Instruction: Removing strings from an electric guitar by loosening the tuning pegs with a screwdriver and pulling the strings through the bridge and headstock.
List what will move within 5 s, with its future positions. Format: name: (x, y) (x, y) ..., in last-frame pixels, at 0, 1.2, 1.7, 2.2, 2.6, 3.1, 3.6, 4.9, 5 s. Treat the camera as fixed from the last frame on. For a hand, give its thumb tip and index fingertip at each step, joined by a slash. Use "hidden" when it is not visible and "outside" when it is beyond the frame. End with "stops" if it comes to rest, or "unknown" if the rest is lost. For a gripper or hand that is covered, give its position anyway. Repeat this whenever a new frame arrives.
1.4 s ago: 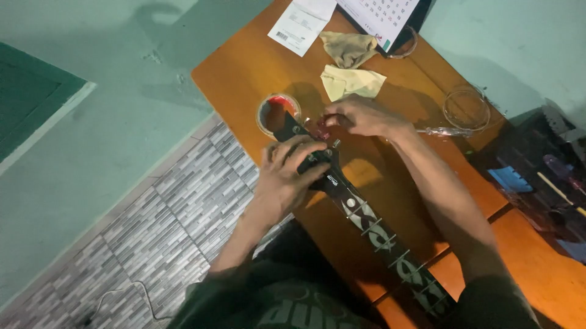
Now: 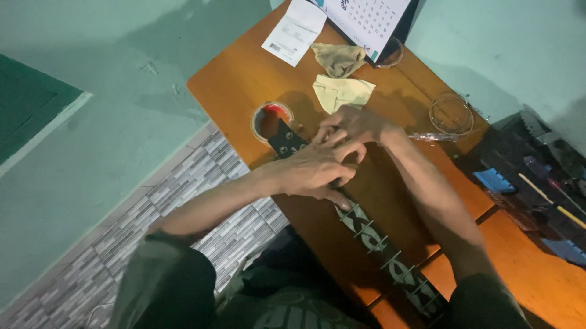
left hand: (351, 218)/(333, 184) (344, 217)/(360, 172) (330, 221)/(341, 198) (325, 213)/(335, 186) (357, 209)/(353, 171) (360, 182)/(347, 189) (361, 184)/(354, 181) (362, 186)/(363, 184) (361, 186)/(364, 184)
right hand: (328, 145)/(322, 144) (327, 142)/(334, 145) (325, 140)/(337, 145) (326, 141)/(336, 146) (327, 143)/(337, 142) (328, 142)/(342, 142) (320, 122)/(321, 129) (313, 123)/(305, 123) (324, 127)/(312, 129)

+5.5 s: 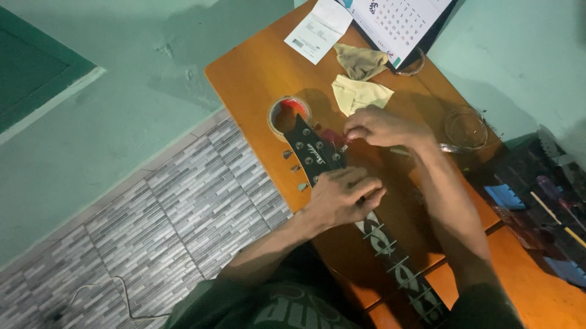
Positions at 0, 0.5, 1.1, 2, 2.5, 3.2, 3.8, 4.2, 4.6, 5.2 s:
right hand: (347, 138)/(344, 140) (336, 121)/(326, 118) (349, 147)/(344, 145) (336, 119)/(330, 120) (344, 139)/(336, 141) (339, 119)/(330, 122) (352, 135)/(345, 139) (345, 120)/(329, 122) (348, 146)/(356, 154) (354, 132)/(338, 134)

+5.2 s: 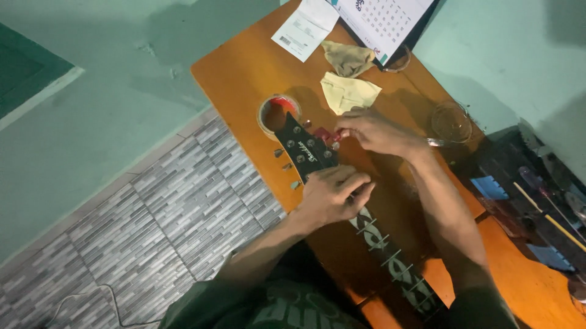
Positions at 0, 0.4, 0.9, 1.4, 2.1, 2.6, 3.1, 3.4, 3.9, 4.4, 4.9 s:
right hand: (344, 130)/(328, 132) (329, 120)/(315, 118) (338, 131)/(331, 127) (331, 131)/(329, 133) (325, 122)/(320, 124) (344, 134)/(328, 134) (328, 121)/(323, 118) (327, 124)/(323, 124) (344, 142)/(332, 144) (332, 124)/(328, 121) (326, 130)/(319, 136)

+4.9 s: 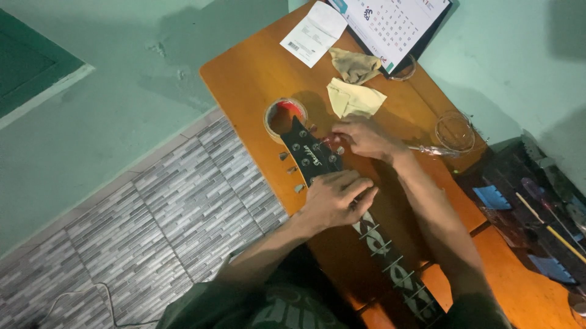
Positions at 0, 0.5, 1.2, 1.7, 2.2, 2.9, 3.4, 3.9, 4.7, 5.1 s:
red string winder: (331, 140) (328, 133) (330, 136) (328, 132) (332, 132) (348, 106) (358, 92) stops
left hand: (376, 191)/(371, 187) (375, 190)/(371, 188) (374, 190)/(369, 187) (376, 191)/(371, 185) (376, 190)/(371, 186) (328, 273)/(317, 263) (380, 234)/(377, 229) (412, 243)/(397, 218) (413, 248)/(399, 233) (413, 253)/(400, 237)
right hand: (333, 134)/(325, 140) (336, 125)/(331, 124) (337, 126)/(326, 129) (333, 120)/(329, 117) (342, 122)/(338, 122) (363, 101)/(359, 110) (341, 146)/(340, 149) (333, 139)/(353, 157) (344, 150)/(338, 150) (339, 147)/(350, 157)

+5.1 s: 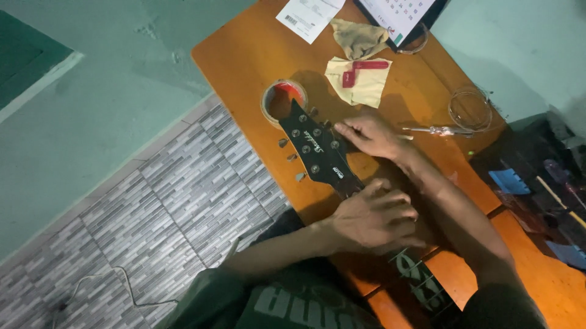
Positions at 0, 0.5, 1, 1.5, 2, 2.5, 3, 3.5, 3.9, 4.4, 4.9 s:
left hand: (421, 247)/(407, 230) (411, 235)/(400, 230) (412, 245)/(404, 239) (422, 233)/(416, 233) (418, 246)/(440, 251) (426, 240)/(426, 235) (432, 234)/(420, 236) (424, 238)/(424, 237) (431, 243)/(427, 233) (429, 245)/(423, 237) (415, 219)/(408, 214)
right hand: (341, 133)/(353, 143) (343, 139)/(340, 133) (348, 144)/(341, 136) (346, 141)/(340, 133) (346, 143)/(339, 136) (343, 133)/(344, 138) (349, 142)/(343, 128) (347, 136)/(346, 136) (347, 146)/(340, 131) (350, 132)/(350, 142) (348, 142)/(343, 131)

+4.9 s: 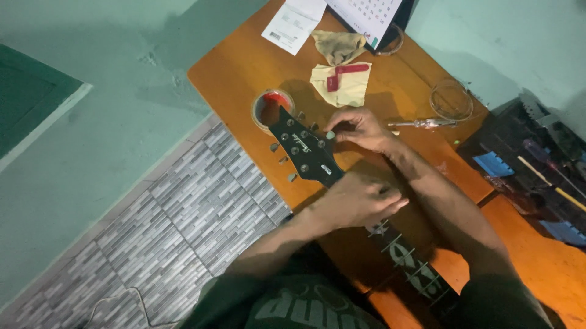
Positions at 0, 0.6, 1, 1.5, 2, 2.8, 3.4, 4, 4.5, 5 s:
left hand: (398, 206)/(392, 202) (390, 186)/(377, 185) (386, 180)/(372, 183) stops
right hand: (333, 140)/(328, 131) (330, 131)/(329, 134) (330, 142)/(326, 129) (327, 143)/(322, 132) (330, 139)/(327, 133) (330, 135)/(328, 136) (333, 134)/(334, 141) (332, 140)/(328, 134) (333, 143)/(328, 132) (329, 137)/(326, 124)

